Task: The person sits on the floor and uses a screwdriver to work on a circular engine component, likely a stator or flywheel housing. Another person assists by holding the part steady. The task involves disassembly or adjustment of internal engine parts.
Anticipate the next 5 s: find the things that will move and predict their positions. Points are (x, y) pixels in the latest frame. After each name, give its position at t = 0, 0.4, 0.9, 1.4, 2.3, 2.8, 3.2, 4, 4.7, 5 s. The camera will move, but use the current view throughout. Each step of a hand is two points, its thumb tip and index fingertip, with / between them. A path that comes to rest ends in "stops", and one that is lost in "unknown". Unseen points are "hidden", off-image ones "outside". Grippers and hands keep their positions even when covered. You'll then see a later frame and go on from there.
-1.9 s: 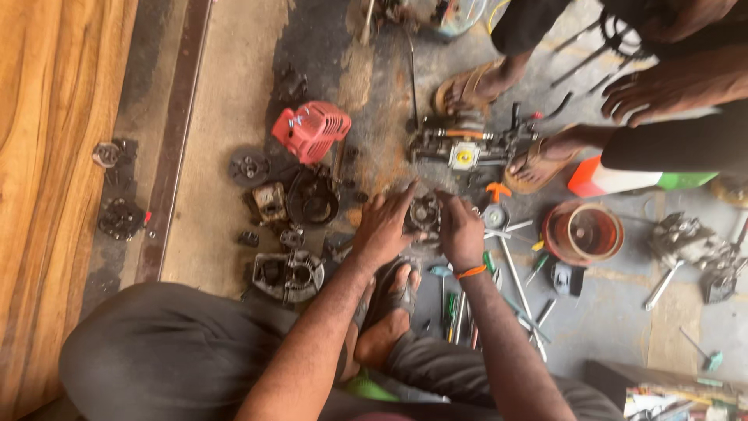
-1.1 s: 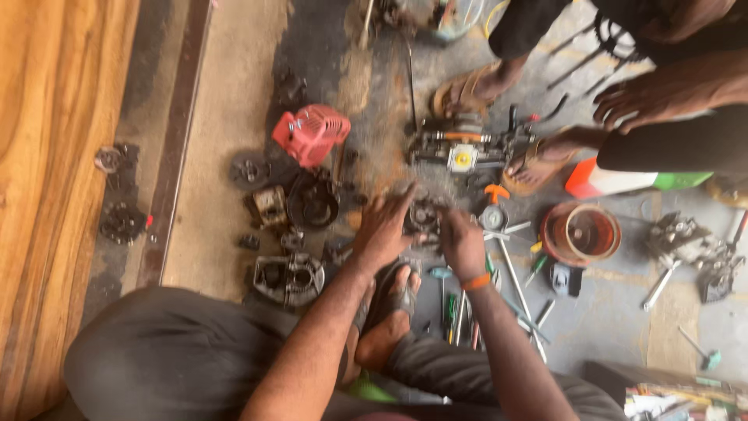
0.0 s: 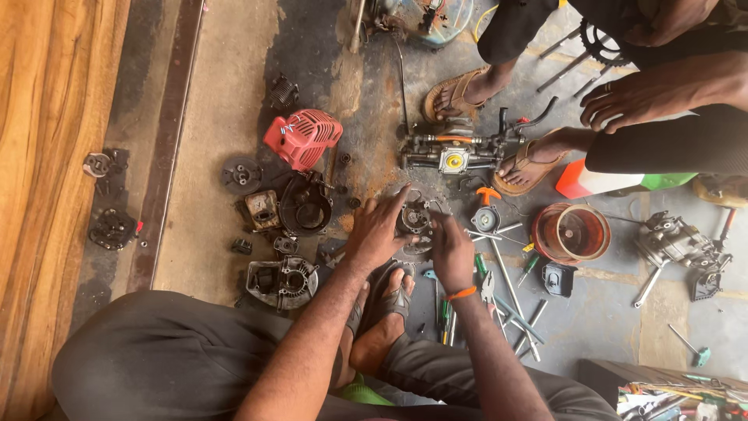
right hand: (438, 223)/(435, 214) (436, 230)/(433, 220) (432, 239)/(431, 228) (439, 218)/(435, 207) (434, 226)/(431, 217) (431, 233)/(429, 223) (429, 235)/(428, 224) (436, 226)/(433, 216) stops

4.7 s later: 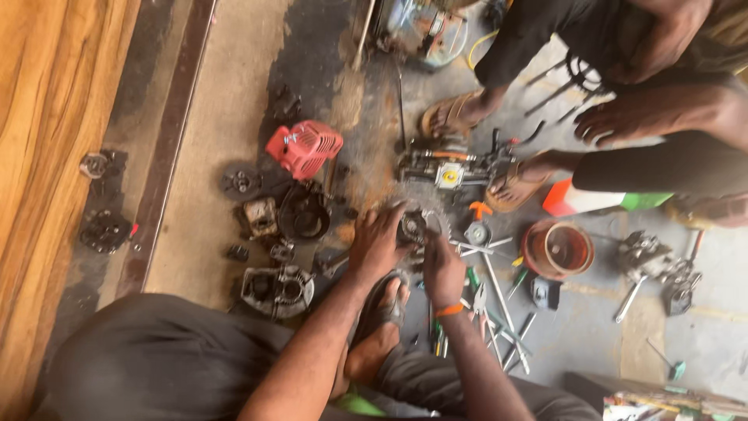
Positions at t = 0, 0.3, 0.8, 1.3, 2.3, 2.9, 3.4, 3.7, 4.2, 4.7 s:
small metal scraper blade: hidden hidden (429, 236) (439, 233) (429, 217) (438, 236) (428, 227) (434, 226) (433, 227) hidden
right hand: (430, 241)/(429, 233) (431, 244)/(427, 234) (431, 245)/(434, 239) (445, 242)/(441, 233) (435, 220)/(434, 214) (438, 240)/(434, 233) (435, 230)/(435, 226) stops

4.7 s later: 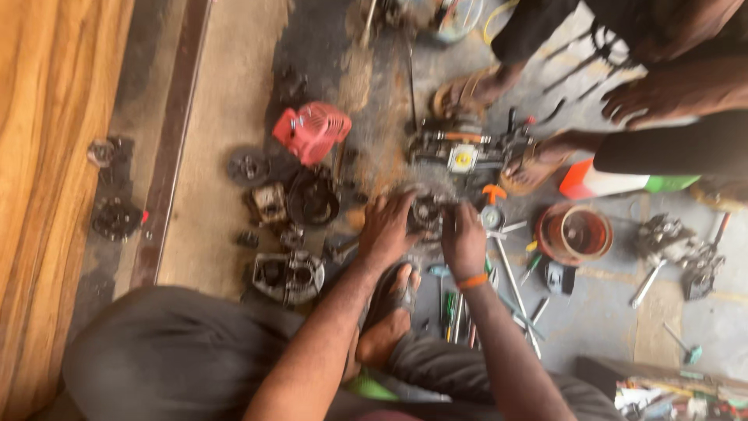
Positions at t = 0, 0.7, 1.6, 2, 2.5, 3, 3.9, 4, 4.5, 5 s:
right hand: (446, 215)/(448, 213) (447, 221)/(456, 220) (443, 225)/(446, 224) (447, 224)/(449, 225) (446, 224)/(448, 226) (440, 231)/(442, 231) (449, 236)/(447, 230) stops

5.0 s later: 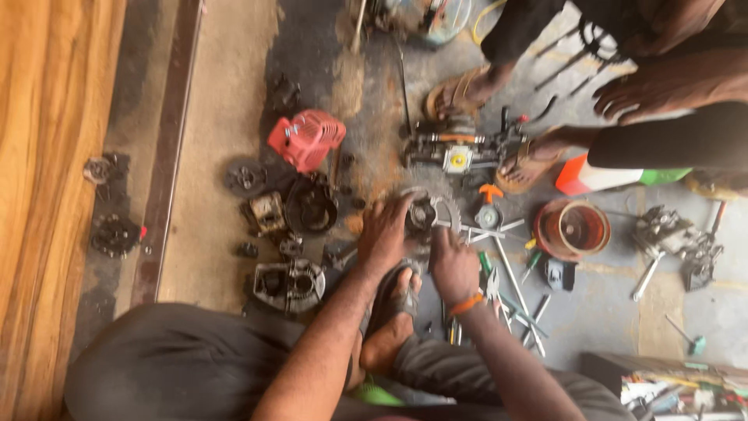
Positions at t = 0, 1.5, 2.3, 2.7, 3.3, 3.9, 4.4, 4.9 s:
small metal scraper blade: (441, 225) (447, 210) hidden hidden hidden hidden hidden hidden
left hand: (427, 240)/(416, 191) (439, 236)/(422, 180) (449, 239)/(417, 191) (447, 237)/(418, 192) (440, 239)/(418, 195) (440, 236)/(417, 192) (445, 235)/(415, 191) (446, 240)/(414, 194)
right hand: (442, 239)/(444, 231) (450, 221)/(457, 221) (459, 239)/(456, 230) (456, 242)/(457, 229) (451, 238)/(453, 237) (449, 245)/(452, 238) (449, 242)/(447, 232) (458, 231)/(454, 231)

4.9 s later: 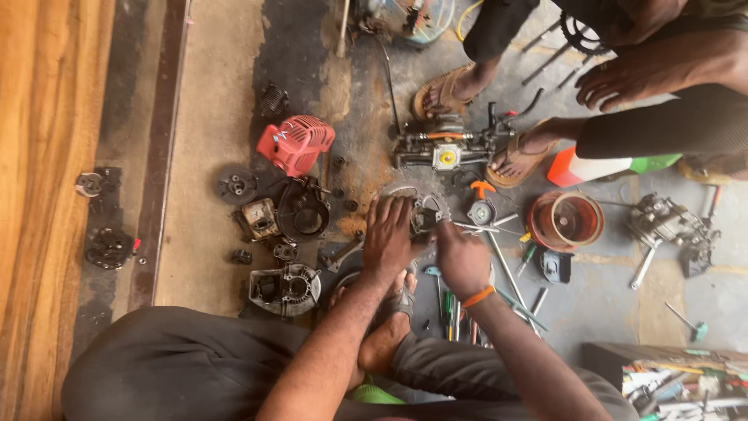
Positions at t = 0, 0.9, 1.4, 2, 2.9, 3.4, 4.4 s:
round metal engine housing: (422, 218) (422, 216) (421, 214) (424, 215) (424, 215) (423, 213) (400, 207)
left hand: (438, 239)/(404, 195) (436, 236)/(404, 195) (436, 237)/(403, 194) (422, 233)/(407, 194) (438, 234)/(406, 195) (437, 233)/(405, 193) (412, 233)/(401, 175)
right hand: (450, 230)/(445, 230) (472, 215)/(467, 208) (439, 233)/(444, 231) (440, 247)/(442, 240) (449, 237)/(449, 232) (447, 230)/(449, 226) (441, 245)/(441, 252)

